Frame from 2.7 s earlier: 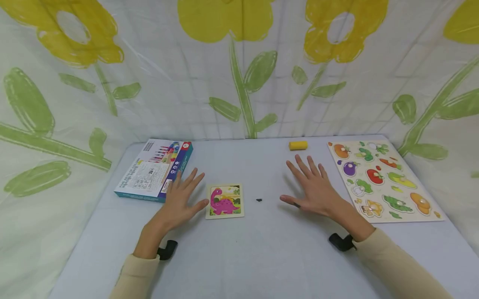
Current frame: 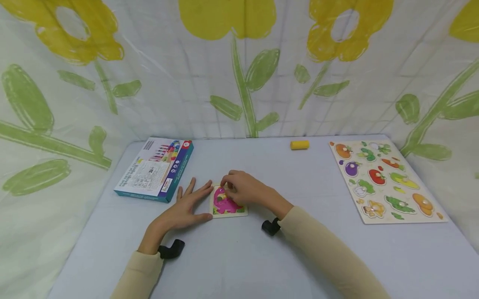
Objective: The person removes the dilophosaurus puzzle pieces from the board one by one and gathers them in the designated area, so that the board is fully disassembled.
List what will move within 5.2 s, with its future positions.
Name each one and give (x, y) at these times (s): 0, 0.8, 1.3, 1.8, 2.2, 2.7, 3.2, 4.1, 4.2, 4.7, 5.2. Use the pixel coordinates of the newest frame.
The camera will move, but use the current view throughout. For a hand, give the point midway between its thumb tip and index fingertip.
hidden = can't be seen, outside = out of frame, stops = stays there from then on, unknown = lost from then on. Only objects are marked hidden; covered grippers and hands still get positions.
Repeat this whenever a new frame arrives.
right hand: (220, 190) (214, 189) (215, 189) (217, 189) (217, 188) (217, 187) (217, 187) (217, 186) (216, 186) (215, 186) (225, 182)

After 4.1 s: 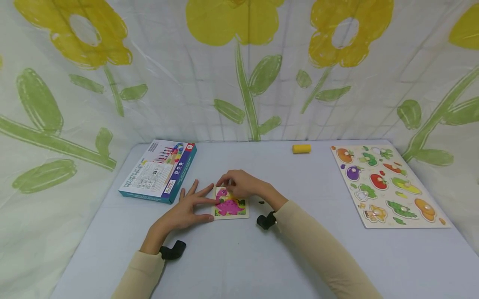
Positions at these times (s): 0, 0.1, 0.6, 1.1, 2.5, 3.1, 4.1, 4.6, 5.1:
puzzle piece with pink dinosaur head: (222, 193) (222, 193) (222, 192) (229, 190) (258, 191) (258, 191) hidden hidden hidden
right hand: (219, 188) (218, 188) (217, 188) (227, 184) (255, 186) (255, 187) (233, 191) (227, 193) (226, 193)

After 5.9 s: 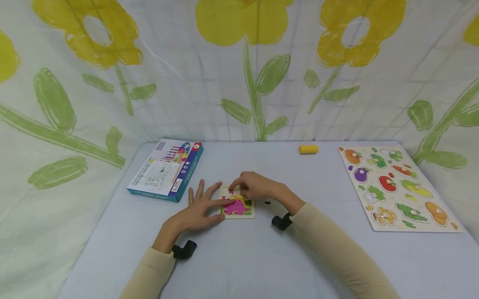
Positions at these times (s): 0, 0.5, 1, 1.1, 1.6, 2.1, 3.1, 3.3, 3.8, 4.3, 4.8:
cream puzzle piece with pink spot: (236, 192) (235, 191) (235, 192) (236, 191) (236, 190) (243, 188) (273, 189) stops
right hand: (232, 193) (232, 188) (233, 188) (233, 188) (236, 187) (244, 185) (272, 185) (276, 187) (277, 187) (277, 187) (271, 185)

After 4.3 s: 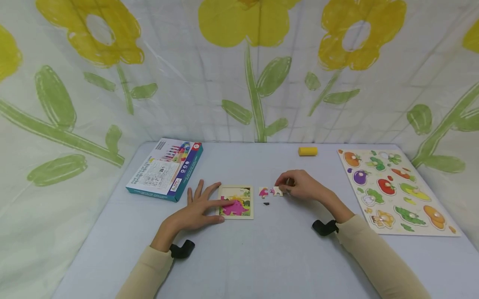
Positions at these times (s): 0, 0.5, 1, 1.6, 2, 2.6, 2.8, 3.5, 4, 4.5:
right hand: (276, 188) (270, 186) (246, 194) (240, 198) (240, 198) (241, 196) (241, 191) (241, 188) (243, 188) (249, 187)

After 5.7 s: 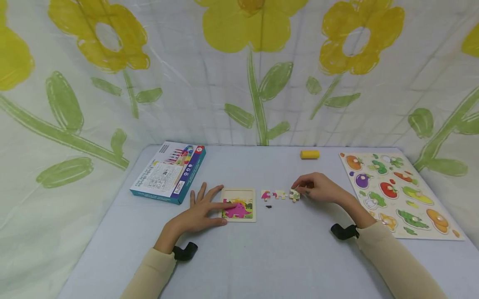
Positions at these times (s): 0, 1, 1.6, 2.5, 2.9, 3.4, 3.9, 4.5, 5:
right hand: (293, 191) (292, 192) (292, 192) (270, 188) (246, 196) (232, 203) stops

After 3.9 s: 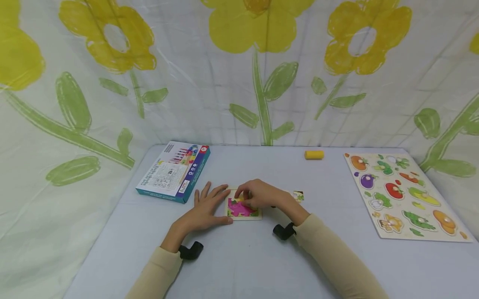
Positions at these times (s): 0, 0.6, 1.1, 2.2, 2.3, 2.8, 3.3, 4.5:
pink and green puzzle piece: (234, 203) (234, 203) (234, 203) (234, 203) (235, 203) (248, 201) (268, 205) (270, 206)
right hand: (236, 203) (236, 202) (236, 202) (234, 200) (235, 199) (250, 198) (269, 204) (271, 205)

